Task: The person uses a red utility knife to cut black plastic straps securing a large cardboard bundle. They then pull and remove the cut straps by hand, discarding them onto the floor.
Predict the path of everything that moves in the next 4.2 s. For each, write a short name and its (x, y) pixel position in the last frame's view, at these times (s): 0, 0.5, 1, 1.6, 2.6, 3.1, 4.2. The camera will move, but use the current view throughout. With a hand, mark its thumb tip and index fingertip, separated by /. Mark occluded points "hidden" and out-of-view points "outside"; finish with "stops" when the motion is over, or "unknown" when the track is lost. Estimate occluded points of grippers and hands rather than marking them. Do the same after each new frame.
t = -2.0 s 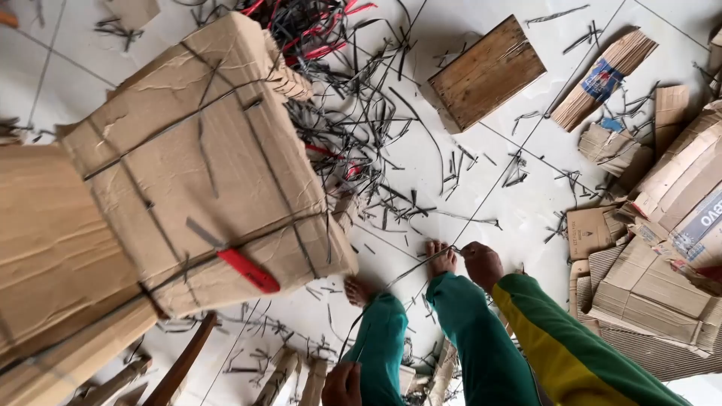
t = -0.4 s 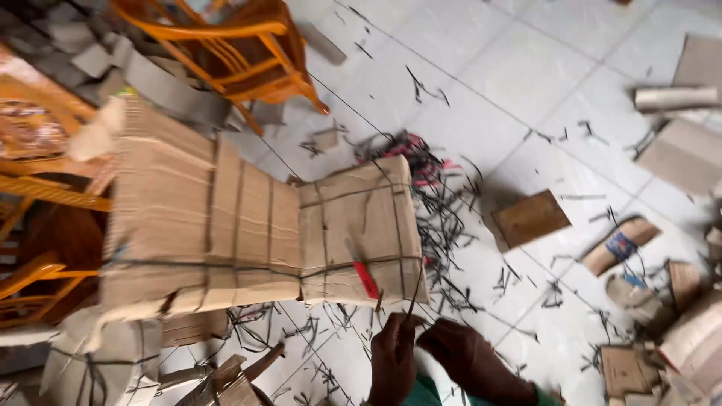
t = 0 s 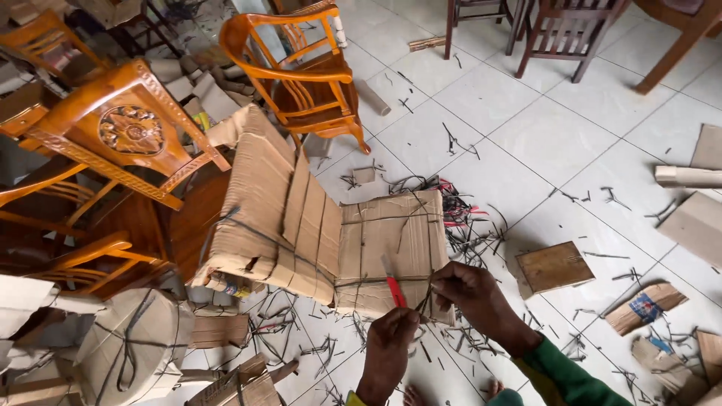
long black strap: (424, 302) (411, 303) (415, 279) (392, 242) (407, 258) (419, 246) (395, 258)
left hand: (416, 314)/(425, 321) (397, 320)/(407, 333) (400, 287)/(401, 289) (393, 247)/(388, 246) (407, 257)/(409, 261) (402, 269)/(406, 280) (337, 244)/(352, 237)
right hand: (437, 284)/(435, 288) (461, 258)/(448, 239) (435, 267)/(434, 283) (400, 251)/(389, 238) (416, 258)/(411, 266) (452, 239)/(448, 258) (448, 213)/(443, 226)

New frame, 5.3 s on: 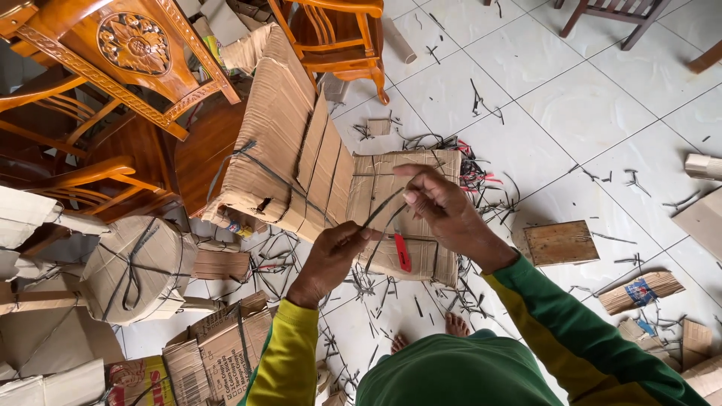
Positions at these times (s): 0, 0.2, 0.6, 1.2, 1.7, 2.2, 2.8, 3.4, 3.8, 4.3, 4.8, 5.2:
long black strap: (381, 212) (384, 222) (382, 240) (399, 217) (407, 209) (401, 227) (417, 235) (407, 241) (417, 242) (424, 247) stops
left hand: (372, 228)/(379, 240) (383, 236)/(385, 251) (388, 211)/(393, 214) (393, 211)/(391, 212) (395, 212)/(394, 210) (400, 225)/(397, 218) (406, 238)/(404, 233) (418, 245)/(416, 252) (415, 238)/(418, 245) (433, 255)/(428, 256) stops
right hand: (409, 192)/(407, 200) (399, 197)/(396, 203) (389, 206)/(389, 212) (427, 184)/(416, 176) (421, 199)/(418, 202) (412, 222)/(404, 212) (434, 235)/(426, 237) (419, 264)/(409, 237) (422, 248)/(421, 260) (432, 249)/(433, 256) (430, 249)/(430, 257) (431, 242)/(421, 252)

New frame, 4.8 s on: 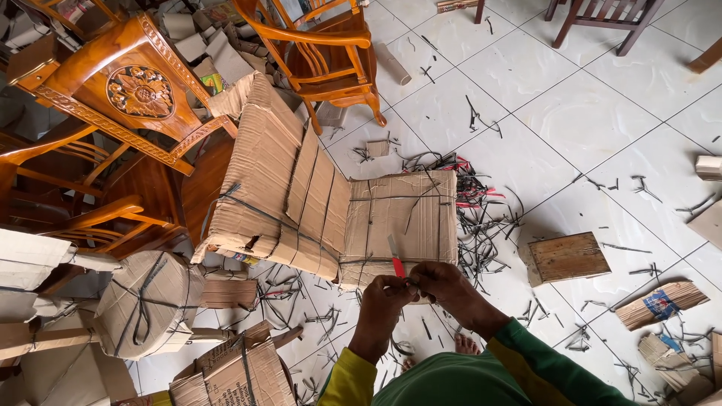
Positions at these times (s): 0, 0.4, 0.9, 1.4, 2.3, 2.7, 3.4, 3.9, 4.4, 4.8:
long black strap: (406, 282) (404, 281) (403, 279) (403, 288) (404, 276) (403, 277) (403, 287) (420, 278) (412, 291) (391, 282)
left hand: (416, 290)/(408, 287) (416, 285)/(411, 291) (406, 280)/(404, 279) (399, 275)/(407, 283) (400, 271)/(410, 278) (396, 272)/(405, 284) (398, 271)/(410, 285) (422, 287)/(425, 285) (409, 282)/(416, 274) (387, 261)/(383, 260)
right hand: (413, 279)/(414, 288) (412, 273)/(404, 282) (410, 277)/(402, 280) (406, 277)/(409, 271) (415, 273)/(412, 273) (412, 279)/(411, 274) (411, 275)/(413, 277) (423, 264)/(425, 271) (427, 265)/(417, 264) (400, 296)/(397, 299)

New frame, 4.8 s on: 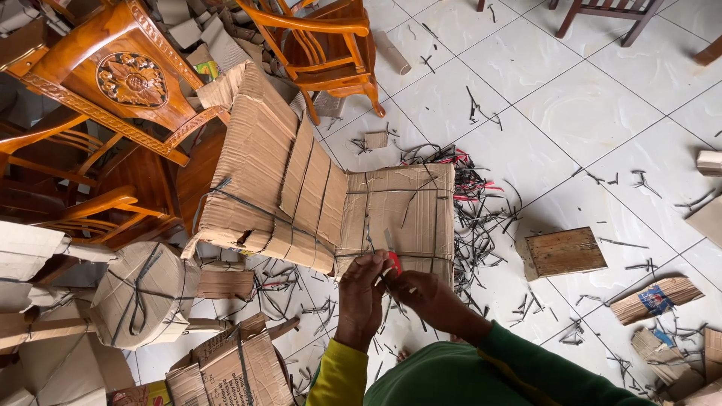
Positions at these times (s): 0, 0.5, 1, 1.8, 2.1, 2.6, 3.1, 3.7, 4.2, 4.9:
long black strap: (384, 279) (395, 271) (390, 267) (383, 284) (379, 290) (369, 247) (298, 233) (188, 134) (219, 51) (272, 102)
left hand: (380, 257)/(376, 256) (366, 246)/(369, 252) (353, 240)/(357, 251) (356, 236)/(358, 241) (356, 233)/(361, 239) (333, 257)/(340, 273) (170, 275)/(176, 265) (132, 210)/(137, 202) (152, 117)/(164, 112) (216, 105)/(223, 100)
right hand: (392, 292)/(389, 295) (408, 272)/(411, 281) (416, 267)/(409, 277) (400, 303)/(402, 310) (393, 277)/(387, 264) (426, 210)/(424, 224) (429, 209)/(431, 218) (305, 178)/(298, 181) (307, 111)/(302, 112) (291, 135)/(288, 136)

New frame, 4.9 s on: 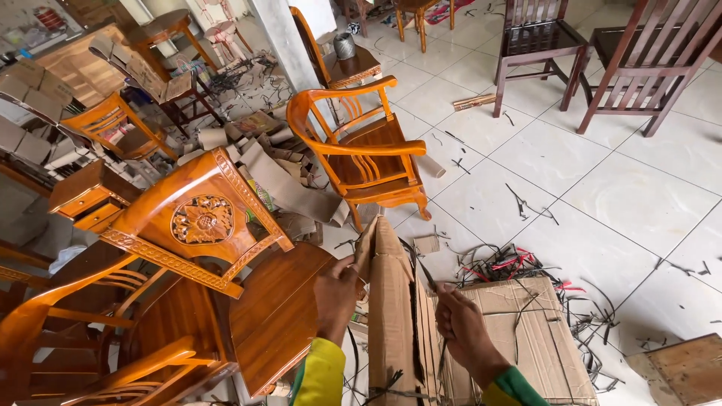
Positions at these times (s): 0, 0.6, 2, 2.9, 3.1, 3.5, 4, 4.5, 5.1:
long black strap: (415, 257) (419, 288) (417, 369) (418, 352) (418, 344) (414, 343) (415, 337) stops
left hand: (355, 267)/(356, 258) (371, 295)/(380, 276) outside outside (314, 312)/(330, 299) (349, 261)/(363, 268) (367, 265)/(360, 256) (374, 280)/(374, 269) (377, 258)/(362, 256)
right hand: (440, 292)/(437, 294) (438, 335)/(425, 319) outside outside outside outside outside outside outside

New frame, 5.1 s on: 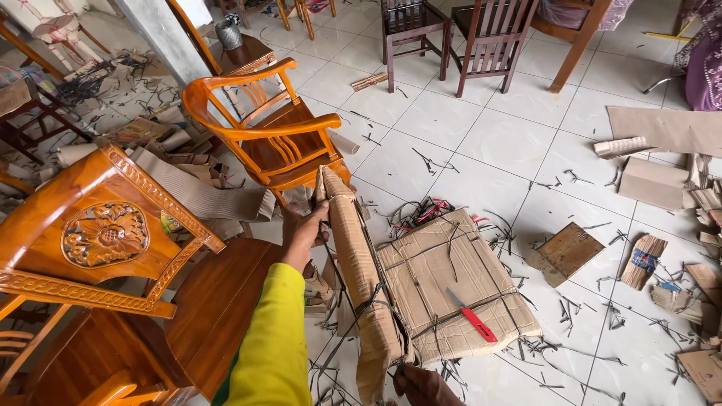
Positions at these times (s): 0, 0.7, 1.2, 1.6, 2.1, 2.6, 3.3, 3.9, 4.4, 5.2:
long black strap: (378, 268) (378, 270) (378, 270) (378, 270) (379, 270) (378, 274) (377, 273) (381, 281) stops
left hand: (327, 203)/(312, 207) (322, 216)/(316, 209) (324, 227)/(319, 199) (318, 204)/(318, 208) (321, 195)/(315, 196) (318, 198)/(313, 188) (348, 205)/(331, 210) (368, 320)/(346, 304) (385, 363)/(372, 369) (378, 360)/(370, 376)
right hand: (401, 378)/(404, 395) (405, 379)/(404, 394) (402, 380)/(405, 393) (404, 377)/(409, 394) (401, 381)/(407, 394) (395, 384)/(405, 396) (390, 403)/(401, 404) (395, 385)/(401, 399) stops

